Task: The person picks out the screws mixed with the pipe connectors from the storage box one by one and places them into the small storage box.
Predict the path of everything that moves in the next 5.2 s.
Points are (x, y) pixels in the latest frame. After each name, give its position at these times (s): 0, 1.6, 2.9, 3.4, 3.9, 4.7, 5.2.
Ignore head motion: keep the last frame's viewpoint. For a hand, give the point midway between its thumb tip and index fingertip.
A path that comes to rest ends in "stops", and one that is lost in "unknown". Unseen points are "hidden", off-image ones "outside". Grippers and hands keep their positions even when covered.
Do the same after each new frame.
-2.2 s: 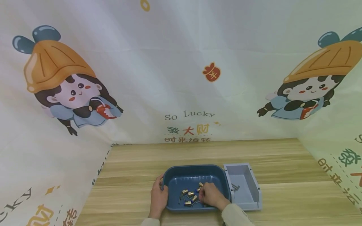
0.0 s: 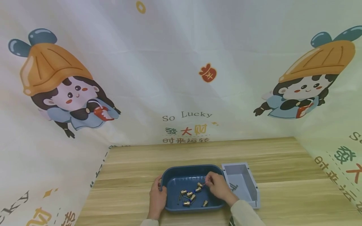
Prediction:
thin dark metal screw: (204, 185) (224, 171) (231, 178) hidden hidden hidden hidden
right hand: (200, 177) (220, 167) (226, 172) (225, 178) (224, 178) (223, 173) (222, 169)

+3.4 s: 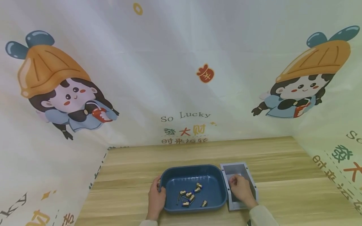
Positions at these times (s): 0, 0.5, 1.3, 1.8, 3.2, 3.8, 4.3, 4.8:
right hand: (223, 178) (223, 178) (222, 173) (220, 169) (208, 170) (201, 174) (195, 180) (192, 184)

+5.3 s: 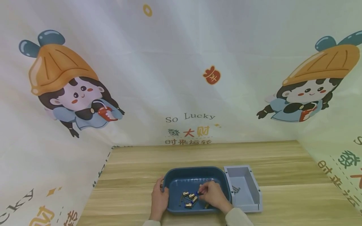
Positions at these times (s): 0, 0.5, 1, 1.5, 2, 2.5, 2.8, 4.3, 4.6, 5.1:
thin dark metal screw: hidden hidden hidden (188, 198) (188, 198) (191, 199) hidden hidden hidden (211, 180)
right hand: (193, 189) (191, 195) (188, 198) (188, 195) (188, 195) (189, 195) (190, 196) (199, 181) (201, 180) (207, 176)

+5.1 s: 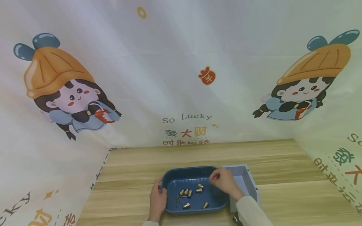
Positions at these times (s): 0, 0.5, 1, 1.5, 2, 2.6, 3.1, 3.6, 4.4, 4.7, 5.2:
thin dark metal screw: (209, 180) (219, 176) (228, 175) (230, 176) (231, 180) hidden hidden hidden hidden hidden hidden
right hand: (204, 176) (214, 172) (223, 171) (226, 172) (226, 175) (226, 177) (225, 181) (225, 179) (222, 172) (219, 170) (213, 171)

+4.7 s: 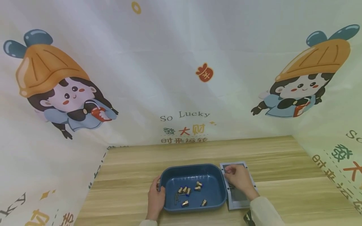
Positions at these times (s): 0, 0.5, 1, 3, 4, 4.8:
right hand: (218, 168) (211, 169) (206, 171) unknown

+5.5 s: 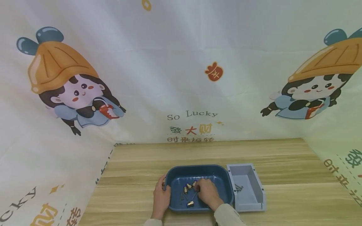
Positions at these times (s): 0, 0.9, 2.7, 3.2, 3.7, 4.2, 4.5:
thin dark metal screw: (193, 196) (195, 193) (200, 181) (208, 178) (224, 174) (236, 175) (237, 179)
right hand: (193, 186) (191, 186) (199, 175) (205, 173) (220, 170) (232, 172) (232, 174)

